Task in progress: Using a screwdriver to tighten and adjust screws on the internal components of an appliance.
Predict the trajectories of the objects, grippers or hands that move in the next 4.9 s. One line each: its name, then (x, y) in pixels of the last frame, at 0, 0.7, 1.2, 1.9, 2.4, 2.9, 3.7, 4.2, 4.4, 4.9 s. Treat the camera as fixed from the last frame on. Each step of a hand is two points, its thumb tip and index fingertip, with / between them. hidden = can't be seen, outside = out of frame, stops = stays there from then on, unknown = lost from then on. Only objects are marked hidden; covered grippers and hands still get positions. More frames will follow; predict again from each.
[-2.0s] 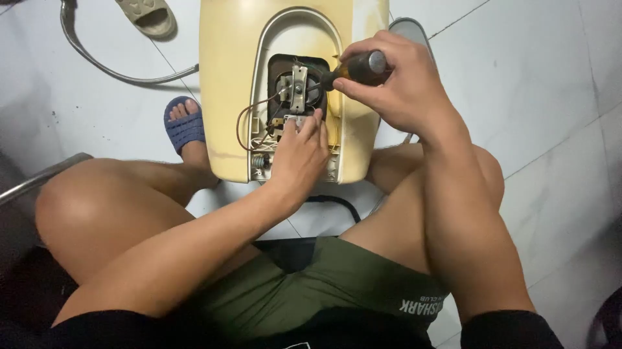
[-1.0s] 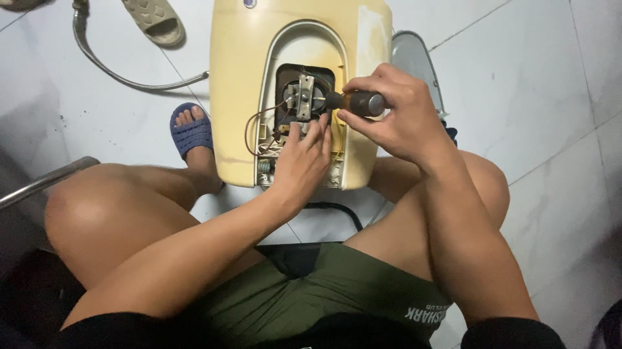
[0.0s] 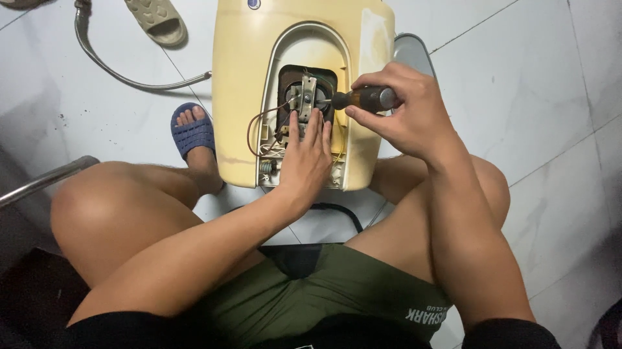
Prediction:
black and orange screwdriver: (362, 99) (360, 96) (357, 103) (390, 66) (226, 34) (206, 18) (217, 24) (221, 28) (224, 30) (231, 34)
metal screwdriver shaft: (325, 101) (322, 98) (324, 100) (322, 26) hidden hidden hidden hidden hidden hidden
left hand: (329, 157)/(330, 121) (329, 156)/(330, 121) (328, 155)/(331, 127) (329, 50)/(356, 62) outside/(215, 3) outside outside outside outside outside
right hand: (347, 109)/(352, 91) (346, 105)/(351, 89) (342, 113)/(349, 95) (376, 71)/(395, 47) (331, 117)/(328, 136) (320, 117)/(324, 97) (326, 100)/(319, 103) (320, 99)/(309, 110) stops

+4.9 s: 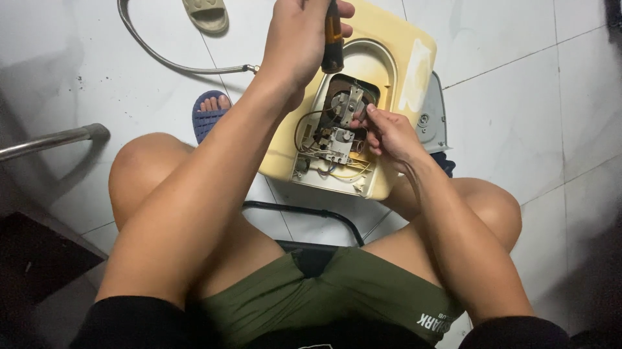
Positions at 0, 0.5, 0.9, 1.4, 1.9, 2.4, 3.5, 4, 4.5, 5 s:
black and orange screwdriver: (332, 34) (334, 37) (336, 38) (338, 42) (342, 47) (351, 57) (344, 54) (346, 54) (349, 66) (349, 66)
left hand: outside/(339, 4) outside/(342, 7) outside/(343, 5) outside/(346, 10) outside/(349, 16) (359, 11)/(359, 21) (349, 3)/(349, 20) (352, 5)/(350, 25) (359, 20)/(356, 35) (364, 23)/(358, 35)
right hand: (369, 106)/(354, 119) (366, 106)/(354, 119) (366, 106)/(355, 120) (364, 117)/(364, 115) (359, 123)/(358, 121) (359, 120)/(370, 118) (361, 121)/(359, 139) (358, 120)/(360, 136) (357, 120)/(358, 129) (363, 119)/(361, 135)

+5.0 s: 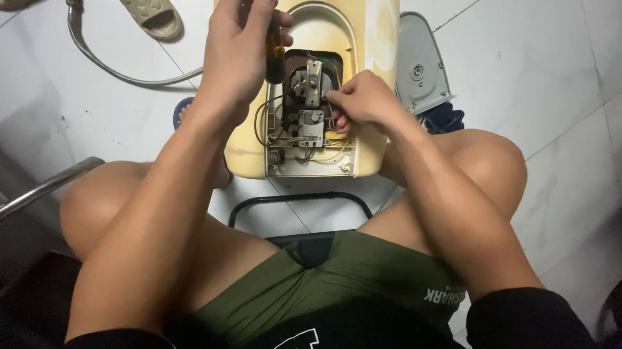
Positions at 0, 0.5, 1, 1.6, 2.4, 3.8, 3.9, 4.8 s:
black and orange screwdriver: (273, 45) (292, 26) (311, 79) (260, 23) (334, 65) (333, 59) (327, 46) (478, 43)
metal screwdriver shaft: hidden hidden hidden (456, 10) outside (396, 19) outside (388, 63)
left hand: outside/(275, 5) (304, 36)/(291, 33) (319, 88)/(304, 93) (255, 43)/(268, 6) (340, 77)/(353, 55) (351, 67)/(354, 55) (344, 55)/(342, 54) (312, 104)/(339, 74)
right hand: (326, 94)/(328, 113) (334, 99)/(342, 120) (325, 101)/(315, 59) outside/(469, 5) outside outside outside (409, 41)/(398, 63)

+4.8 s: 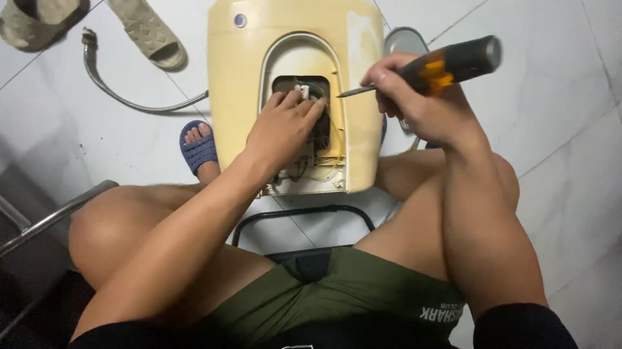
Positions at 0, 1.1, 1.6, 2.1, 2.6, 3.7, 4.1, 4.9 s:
black and orange screwdriver: (439, 70) (354, 90) (349, 84) (347, 86) (344, 86) (332, 96) (332, 94) (342, 90)
metal screwdriver shaft: (358, 91) (319, 110) (316, 108) (315, 111) (315, 112) hidden hidden (313, 113)
left hand: (299, 126)/(323, 97) (321, 159)/(325, 130) (319, 160)/(326, 130) (319, 159)/(327, 130) (321, 161)/(326, 130) (319, 158)/(325, 129) (325, 162)/(329, 134) (317, 172)/(329, 143)
right hand: (374, 71)/(368, 90) (336, 110)/(333, 99) (329, 103)/(334, 99) (329, 104)/(334, 100) (326, 105)/(334, 98) (318, 110)/(332, 107) (319, 109)/(333, 106) (316, 105)/(330, 97)

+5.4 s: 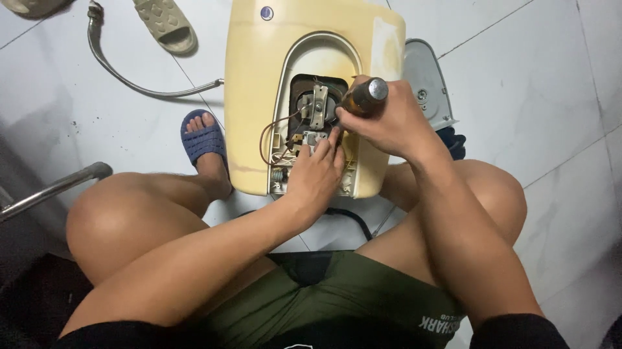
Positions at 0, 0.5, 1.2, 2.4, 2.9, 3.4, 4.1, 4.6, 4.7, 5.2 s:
black and orange screwdriver: (362, 99) (358, 101) (350, 106) (375, 92) (368, 100) (369, 101) (359, 109) (359, 108) (361, 108) (369, 104)

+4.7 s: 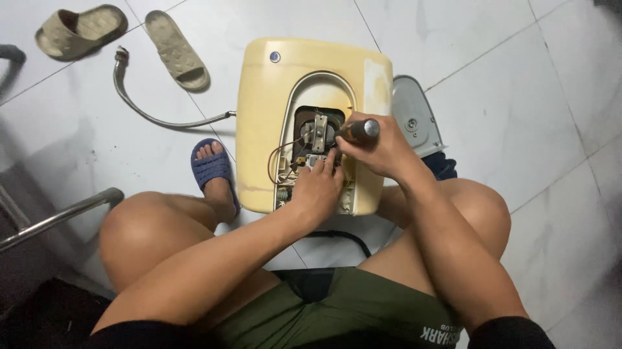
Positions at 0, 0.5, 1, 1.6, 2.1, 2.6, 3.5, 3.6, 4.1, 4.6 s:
black and orange screwdriver: (358, 132) (364, 129) (358, 133) (354, 135) (355, 139) (359, 139) (358, 140) (358, 141) (364, 148) (387, 105)
metal screwdriver shaft: hidden (337, 139) (333, 143) hidden hidden (331, 144) hidden hidden hidden (339, 110)
right hand: (337, 141)/(343, 135) (345, 140)/(349, 132) (338, 143)/(344, 135) (334, 142)/(346, 141) (335, 147)/(342, 143) (338, 146)/(343, 139) (336, 149)/(345, 142) (336, 152)/(342, 146) (344, 153)/(348, 150) (349, 111)/(359, 108)

